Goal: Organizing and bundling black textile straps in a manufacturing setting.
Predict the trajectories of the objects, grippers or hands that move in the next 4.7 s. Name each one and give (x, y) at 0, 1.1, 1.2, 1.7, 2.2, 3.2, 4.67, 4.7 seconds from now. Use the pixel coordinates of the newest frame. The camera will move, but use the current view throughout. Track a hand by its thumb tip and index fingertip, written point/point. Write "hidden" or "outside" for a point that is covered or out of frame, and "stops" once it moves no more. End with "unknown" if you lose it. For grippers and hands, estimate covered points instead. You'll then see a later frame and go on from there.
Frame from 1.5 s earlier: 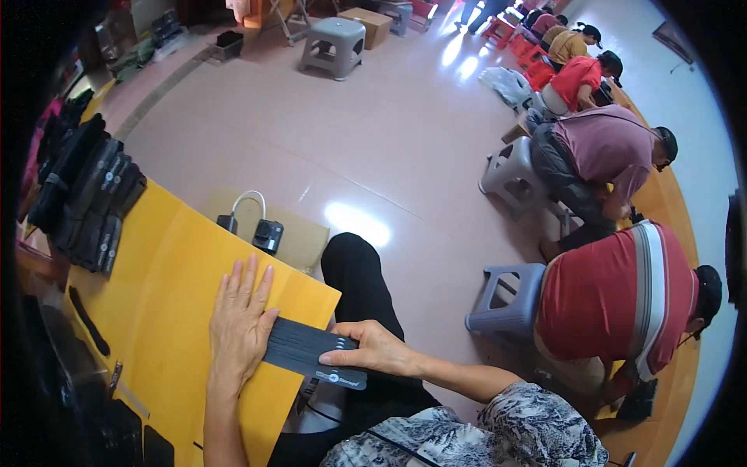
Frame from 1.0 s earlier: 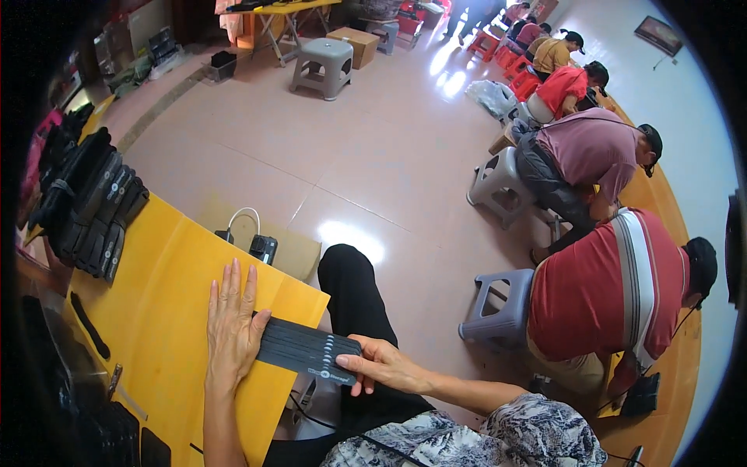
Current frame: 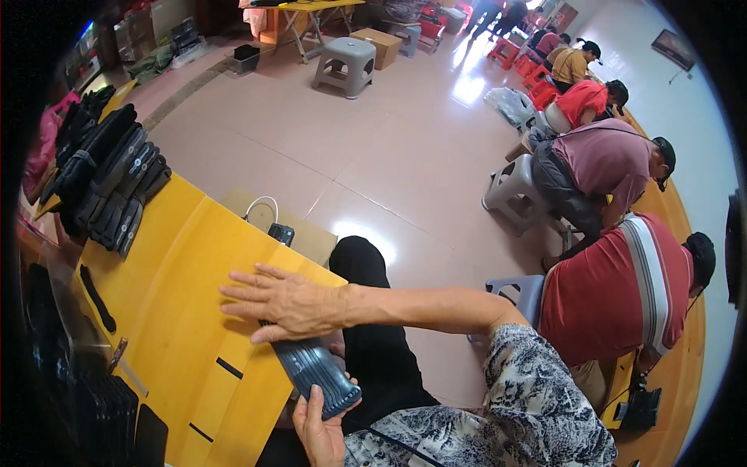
flat stack of black straps: (301, 356) (317, 342) (313, 342) (254, 430) (155, 453) (155, 438) (147, 444) (147, 444)
left hand: (311, 386)/(322, 373) (338, 367)/(345, 347) (336, 371)/(340, 349) outside/(247, 452) outside (149, 465)/(149, 463) (167, 391)/(153, 379) (168, 387)/(154, 376)
right hand: (254, 340)/(231, 304) (264, 326)/(235, 299) (264, 326)/(236, 301) (257, 387)/(255, 375) (155, 421)/(167, 415) (156, 408)/(155, 393) (122, 167)/(86, 156) (125, 157)/(83, 149)

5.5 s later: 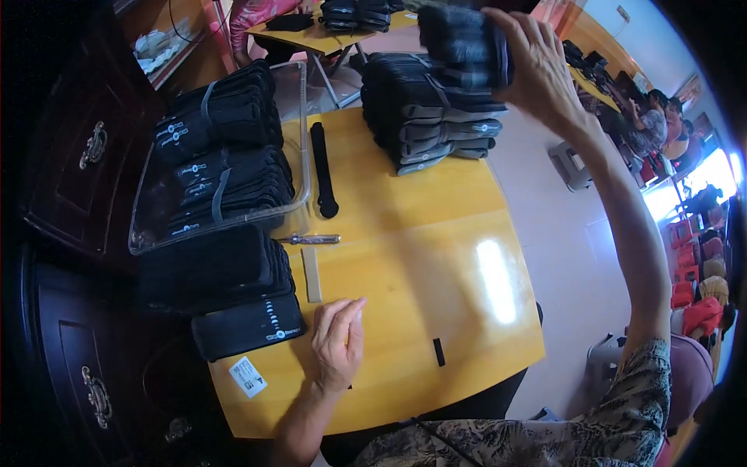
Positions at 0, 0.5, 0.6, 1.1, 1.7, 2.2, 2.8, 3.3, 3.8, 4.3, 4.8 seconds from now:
thick bundle of black straps: (465, 49) (445, 250) (443, 249) (448, 247) (462, 276) (458, 261) (463, 265) (468, 278) (468, 275) stops
gray tie strap: (448, 257) (448, 257) (448, 257) (448, 257) (453, 279) (449, 265) (452, 268) (462, 283) (457, 281) (463, 286) (452, 263)
left hand: (359, 313)/(362, 299) (351, 303)/(355, 290) (355, 303)/(356, 287) (419, 249)/(400, 229) (419, 311)/(406, 271) (419, 292)/(434, 238) (417, 290)/(444, 249) (436, 302)/(450, 254) (436, 294)/(432, 259) (440, 291)/(434, 258) (438, 297)/(437, 267)
right hand: (499, 82)/(489, 15) (464, 291)/(447, 204) (485, 284)/(479, 195) (494, 255)/(497, 218) (502, 285)/(517, 243) (499, 283)/(505, 253) (495, 294)/(518, 238) (504, 295)/(518, 263) (485, 293)/(490, 270) (470, 279)/(470, 264) (462, 219)/(466, 216)

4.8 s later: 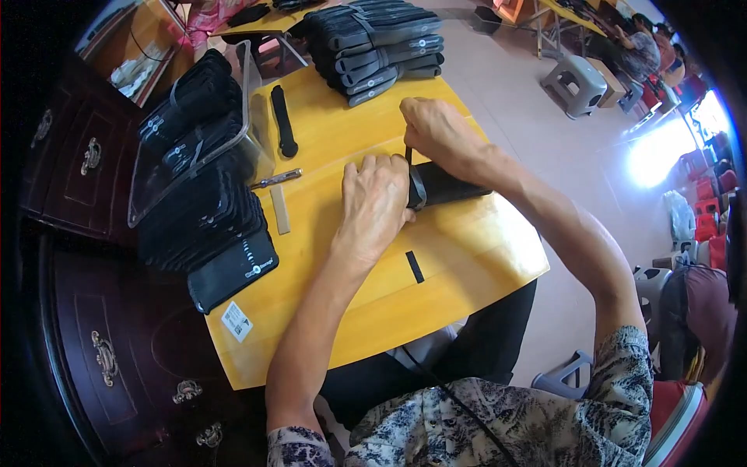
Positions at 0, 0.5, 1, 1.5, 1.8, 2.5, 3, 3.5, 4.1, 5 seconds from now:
thick bundle of black straps: (430, 184) (437, 196) (388, 118) (422, 148) (424, 139) (424, 143) (430, 143) (477, 245) (520, 185) (546, 225)
gray tie strap: (413, 173) (417, 170) (401, 149) (434, 165) (434, 166) (435, 177) (470, 171) (568, 155) (532, 230) (498, 267)
left hand: (410, 213)/(397, 178) (394, 214)/(396, 187) (381, 166)/(374, 144) (408, 167)/(384, 131) (413, 191)/(378, 119) (410, 185)/(382, 137) (406, 179)/(389, 137) (429, 261)/(472, 206) (489, 276)/(467, 183) (520, 291)/(502, 217)
right hand: (415, 128)/(420, 125) (436, 117)/(441, 125) (479, 144)/(471, 148) (491, 176)/(487, 185) (475, 189)/(469, 178) (469, 218)/(477, 211) (514, 217)/(522, 210) (664, 113)/(648, 116) (572, 240)/(572, 253) (534, 291)/(532, 255)

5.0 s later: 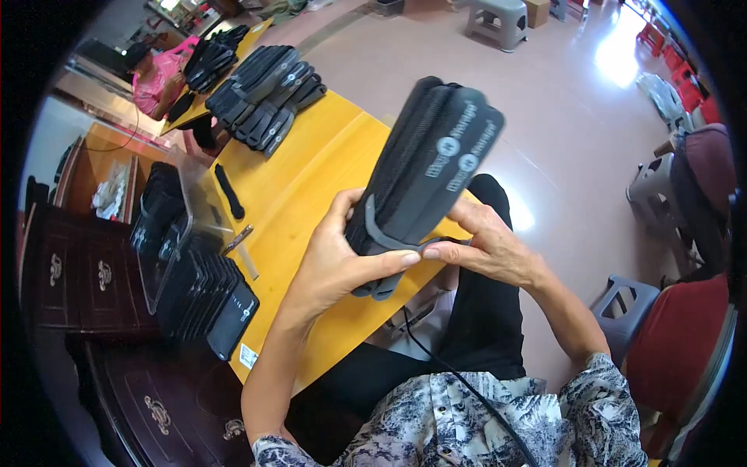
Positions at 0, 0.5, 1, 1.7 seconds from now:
thick bundle of black straps: (420, 181) (421, 162) (313, 143) (306, 135)
gray tie strap: (391, 242) (403, 231) (458, 301) (427, 322)
left hand: (410, 257)/(379, 196) (398, 234)/(354, 164) (313, 185)/(278, 150) (310, 171)/(273, 133)
right hand: (435, 250)/(430, 214) (447, 251)/(447, 275) (487, 309)/(486, 327) (441, 322)/(442, 340)

